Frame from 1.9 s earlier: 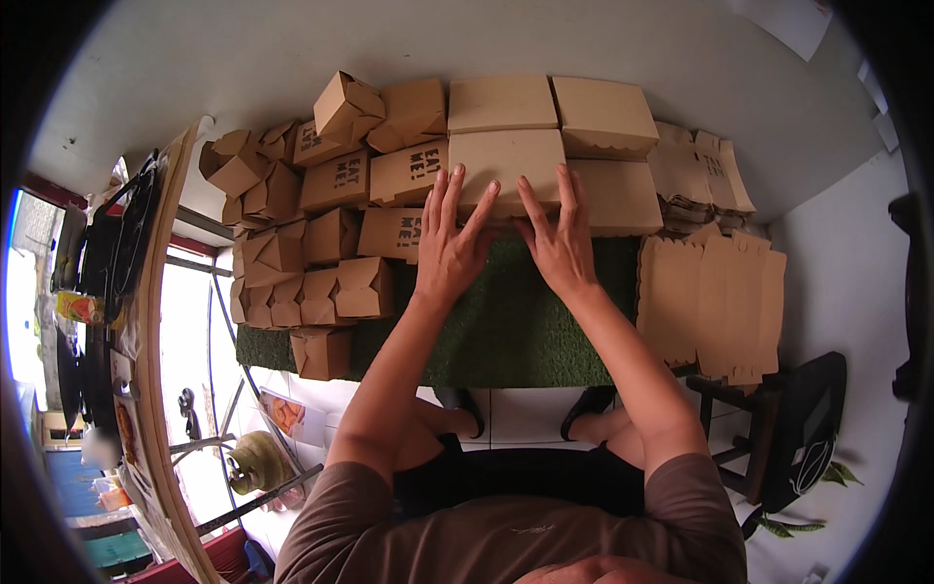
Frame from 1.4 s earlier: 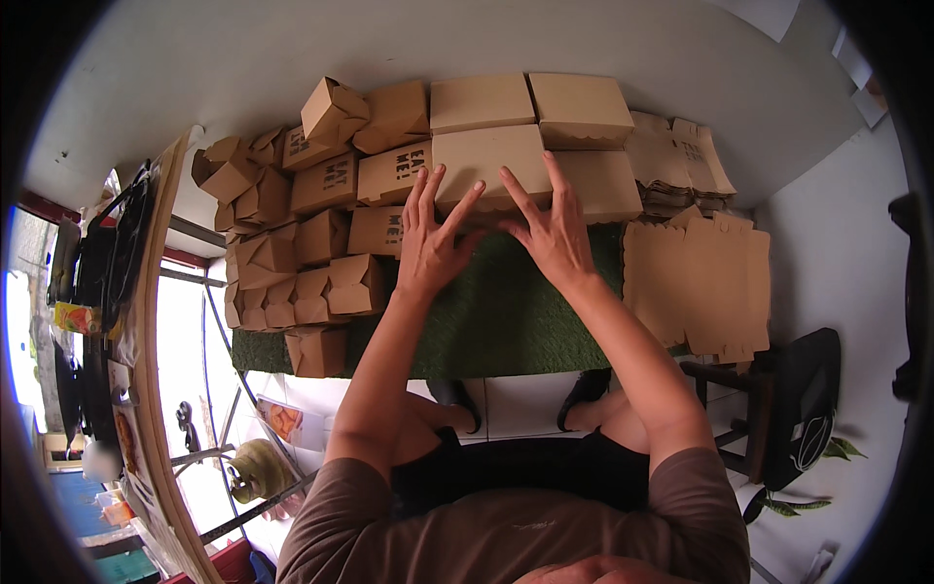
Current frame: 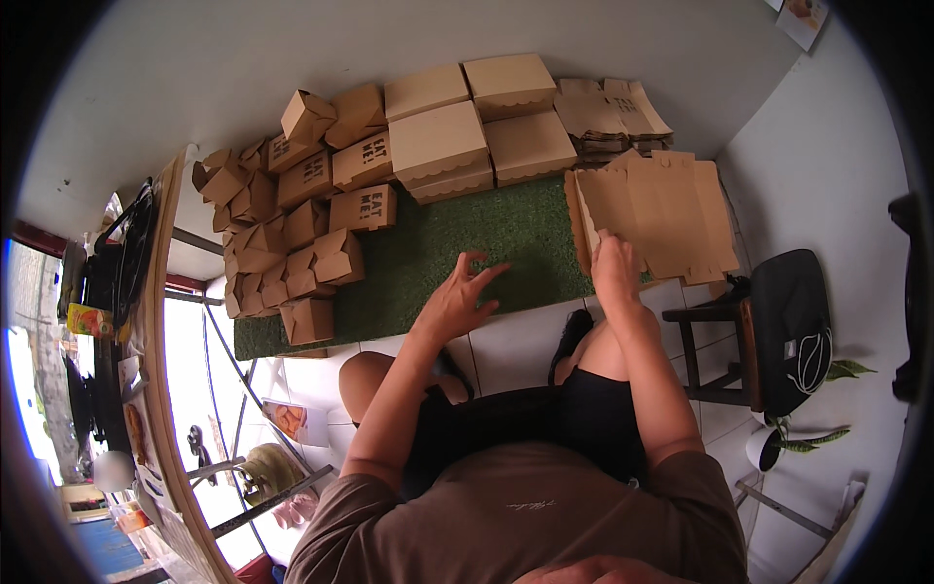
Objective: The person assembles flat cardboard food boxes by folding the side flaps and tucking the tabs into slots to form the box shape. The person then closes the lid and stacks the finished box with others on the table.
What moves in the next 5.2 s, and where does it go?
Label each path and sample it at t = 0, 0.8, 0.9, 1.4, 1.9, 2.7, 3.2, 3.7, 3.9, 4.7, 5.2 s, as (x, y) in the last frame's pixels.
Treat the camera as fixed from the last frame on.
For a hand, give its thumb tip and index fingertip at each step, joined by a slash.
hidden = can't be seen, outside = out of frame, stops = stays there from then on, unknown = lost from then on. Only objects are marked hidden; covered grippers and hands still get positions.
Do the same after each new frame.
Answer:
flat brown cardboard box blank with scalloped edge: (657, 216) (653, 217) (654, 216) (660, 214) (652, 210) (668, 212) (677, 217) (648, 220) (648, 224) (649, 223) (637, 220)
left hand: (495, 305)/(507, 265) (542, 272)/(543, 256) (559, 261)/(558, 247) (595, 225)/(580, 224) (587, 210)/(577, 210) (616, 216)/(600, 210) (612, 225)/(597, 212) (592, 234)/(579, 215) (583, 236)/(568, 214) (583, 234)/(579, 203) (584, 226)/(578, 214)
right hand: (601, 247)/(599, 237) (593, 246)/(606, 236) (587, 254)/(598, 243) (594, 250)/(601, 244) (632, 230)/(638, 231) (671, 249)/(685, 245) (714, 245)/(731, 254) (695, 256)/(714, 253) (694, 260)/(716, 252) (702, 246)/(727, 235) (703, 262)/(720, 246)

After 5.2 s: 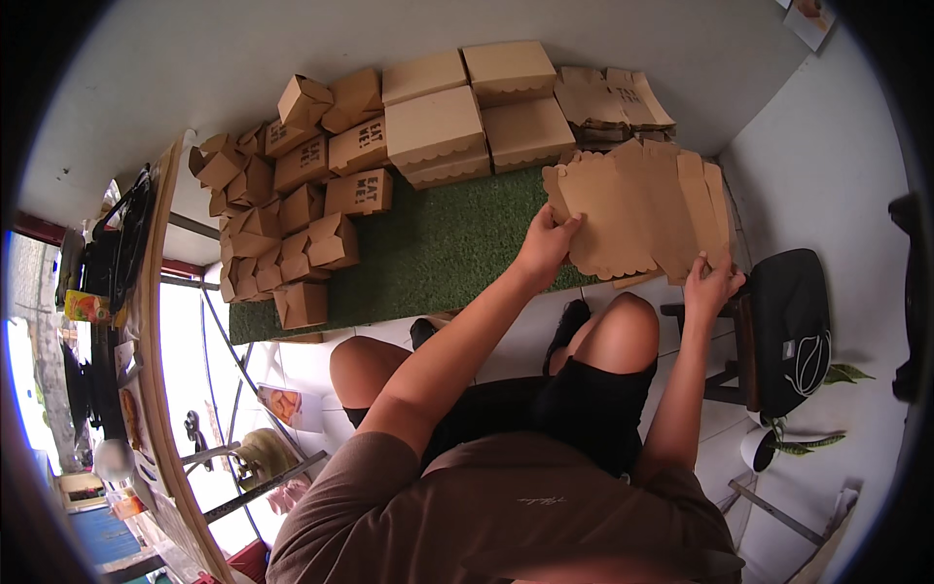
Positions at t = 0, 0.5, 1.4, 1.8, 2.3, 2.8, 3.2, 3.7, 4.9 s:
flat brown cardboard box blank with scalloped edge: (636, 210) (631, 203) (616, 198) (580, 204) (499, 246) (480, 259) stops
left hand: (581, 214)/(576, 202) (577, 200)/(571, 194) (558, 186)/(555, 174) (506, 199)/(505, 181) (405, 258)/(391, 234) (405, 274)/(382, 234) (458, 276)/(445, 237) (476, 290)/(445, 233) (442, 268)/(414, 231)
right hand: (703, 256)/(721, 241) (704, 262)/(690, 260) (709, 257)/(705, 259) (695, 234)/(701, 238) (597, 226)/(611, 213) (564, 236)/(576, 210) (494, 249)/(491, 209) (495, 248)/(496, 206) (451, 276)/(447, 226)

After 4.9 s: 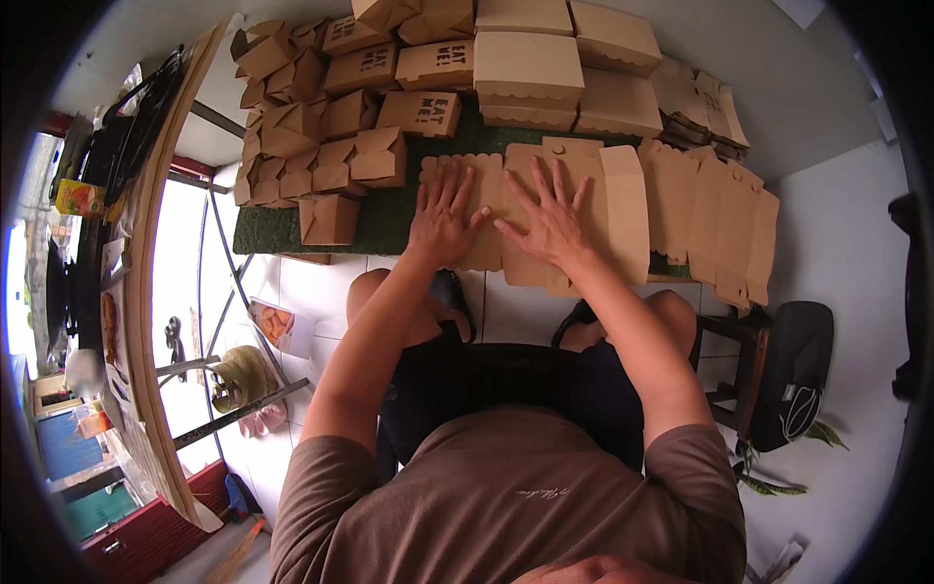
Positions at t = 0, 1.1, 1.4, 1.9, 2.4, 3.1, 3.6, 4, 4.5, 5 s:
right hand: (498, 225)/(507, 172) (526, 212)/(531, 171) (538, 205)/(548, 165) unknown

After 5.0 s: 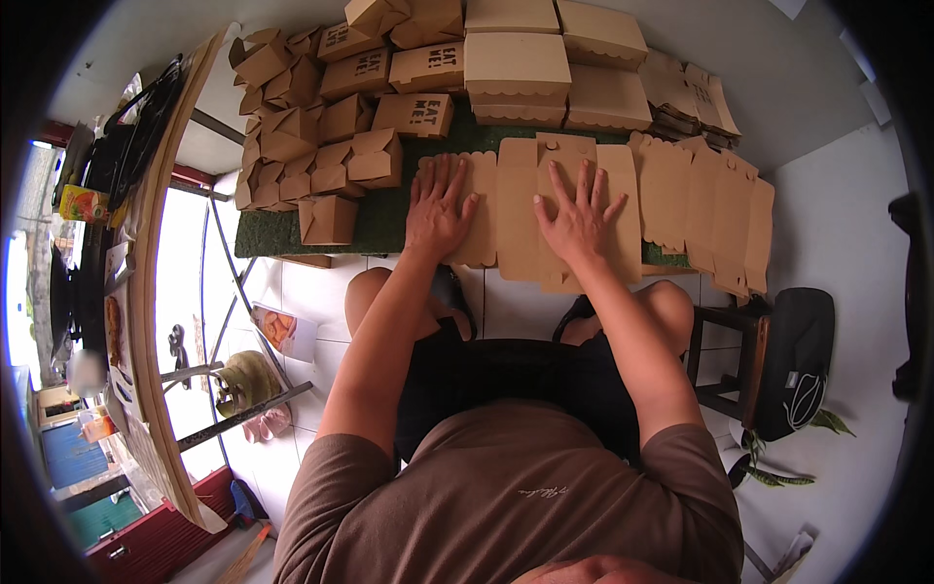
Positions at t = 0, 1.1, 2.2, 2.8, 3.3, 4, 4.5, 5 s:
flat brown cardboard box blank with scalloped edge: hidden (526, 212) (517, 225) stops

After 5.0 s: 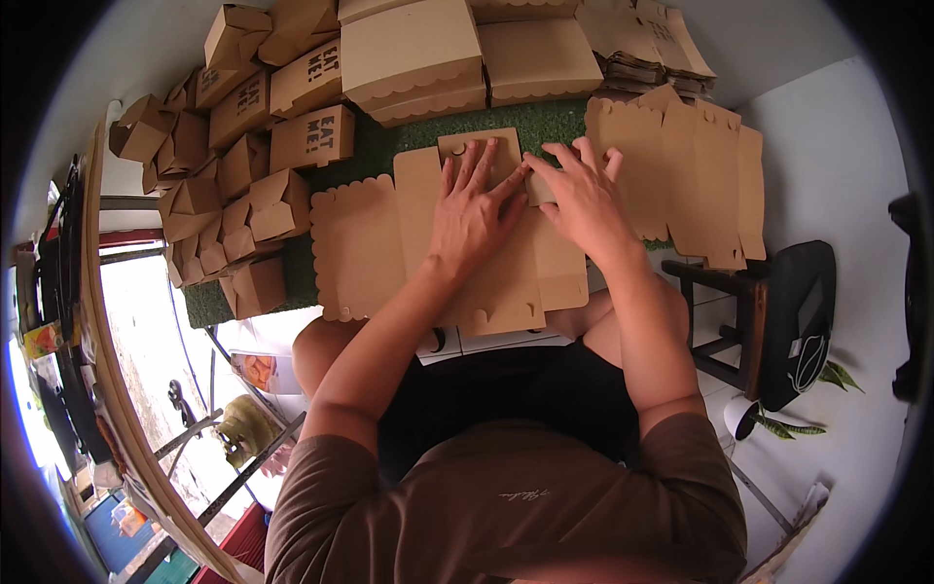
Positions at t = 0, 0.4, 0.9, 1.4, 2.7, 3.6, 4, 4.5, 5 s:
flat brown cardboard box blank with scalloped edge: (451, 237) (451, 236) (450, 235) (448, 233) (452, 219) (451, 218) (451, 220) (448, 219) (443, 218)
left hand: (521, 198)/(524, 162) (522, 198)/(503, 142) (532, 211)/(530, 162) (535, 215)/(529, 167) (541, 246)/(544, 181) (544, 248)/(545, 182) (529, 232)/(541, 181) (508, 241)/(518, 209) (479, 279)/(480, 254)
right hand: (545, 195)/(534, 156) (543, 157)/(537, 147) (572, 239)/(537, 208) (567, 261)/(564, 249) (591, 295)/(576, 246) (585, 280)/(566, 237) (573, 253)/(554, 229) (549, 300)/(558, 262) (532, 264)/(538, 254)

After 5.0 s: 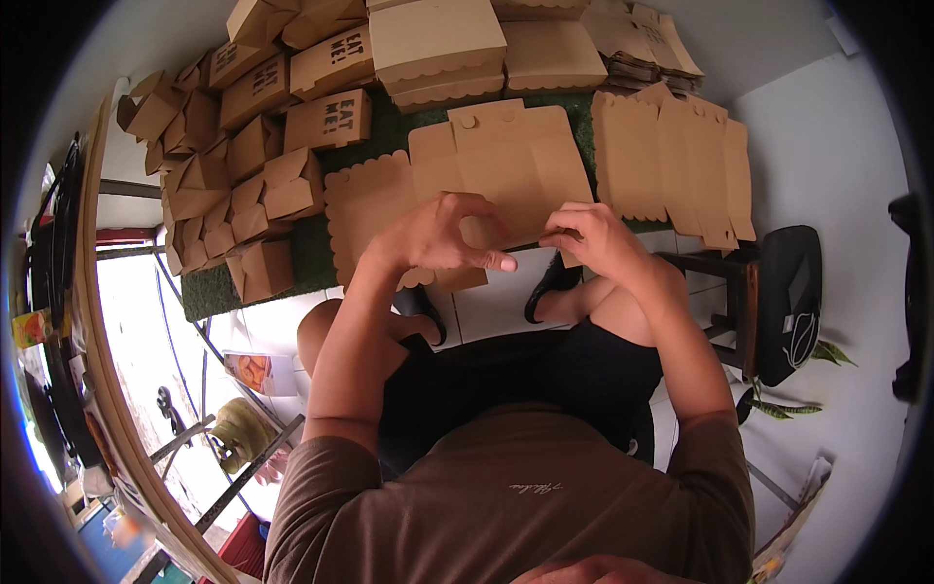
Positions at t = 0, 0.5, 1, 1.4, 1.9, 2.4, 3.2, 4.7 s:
left hand: (496, 257)/(495, 234) (488, 226)/(493, 198) (490, 243)/(495, 208) (491, 244)/(495, 206) (487, 249)/(494, 205) (482, 252)/(493, 206) (505, 245)/(495, 235) (469, 185)/(453, 133)
right hand: (544, 244)/(549, 234) (539, 220)/(528, 182) (533, 242)/(517, 212) (539, 270)/(523, 231) (536, 275)/(518, 240) (534, 278)/(518, 247) (558, 200)/(553, 194) (531, 141)/(524, 125)

